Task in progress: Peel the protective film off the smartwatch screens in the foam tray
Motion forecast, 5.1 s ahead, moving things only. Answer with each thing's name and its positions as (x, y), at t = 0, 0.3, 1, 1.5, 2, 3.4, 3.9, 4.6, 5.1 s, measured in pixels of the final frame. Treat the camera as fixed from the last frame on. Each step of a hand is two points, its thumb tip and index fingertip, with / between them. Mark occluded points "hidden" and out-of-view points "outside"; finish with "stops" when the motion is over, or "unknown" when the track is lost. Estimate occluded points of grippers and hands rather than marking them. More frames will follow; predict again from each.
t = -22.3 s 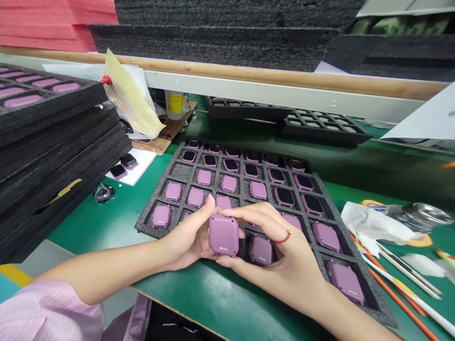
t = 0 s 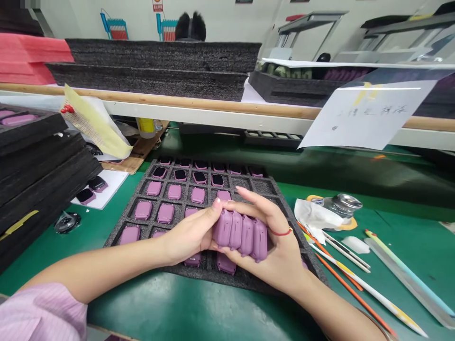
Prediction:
stack of four purple smartwatches: (240, 234) (240, 232) (228, 230) (226, 238) (226, 237) (223, 224) (224, 221) (226, 224) (232, 227)
left hand: (230, 198)/(247, 216) (230, 200)/(242, 224) (249, 257)/(243, 220) (246, 253)/(248, 226) (243, 254)/(250, 227) (246, 247)/(233, 215) (247, 246)/(231, 208) (249, 254)/(234, 210) (231, 244)/(236, 215)
right hand: (220, 239)/(237, 189) (219, 239)/(236, 188) (213, 240)/(228, 189) (258, 218)/(235, 183) (211, 246)/(219, 187) (216, 227)/(221, 183) (216, 225)/(229, 176) (213, 232)/(219, 191) (216, 236)/(237, 181)

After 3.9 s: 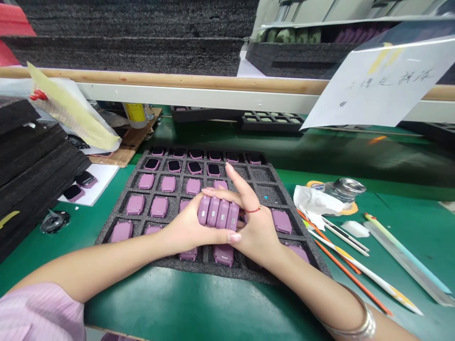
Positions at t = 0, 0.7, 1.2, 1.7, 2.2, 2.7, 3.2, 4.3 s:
stack of four purple smartwatches: (218, 214) (221, 217) (228, 220) (228, 222) (224, 223) (221, 226) (216, 220) (215, 224)
left hand: (243, 240)/(226, 199) (246, 249)/(230, 201) (226, 239)/(232, 206) (227, 221)/(230, 207) (231, 225)/(227, 209) (235, 235)/(232, 205) (238, 243)/(225, 201) (235, 240)/(229, 210)
right hand: (211, 218)/(223, 164) (207, 225)/(212, 182) (211, 230)/(231, 170) (211, 231)/(230, 173) (212, 229)/(224, 177) (210, 234)/(215, 190) (221, 244)/(235, 174) (239, 206)/(212, 186)

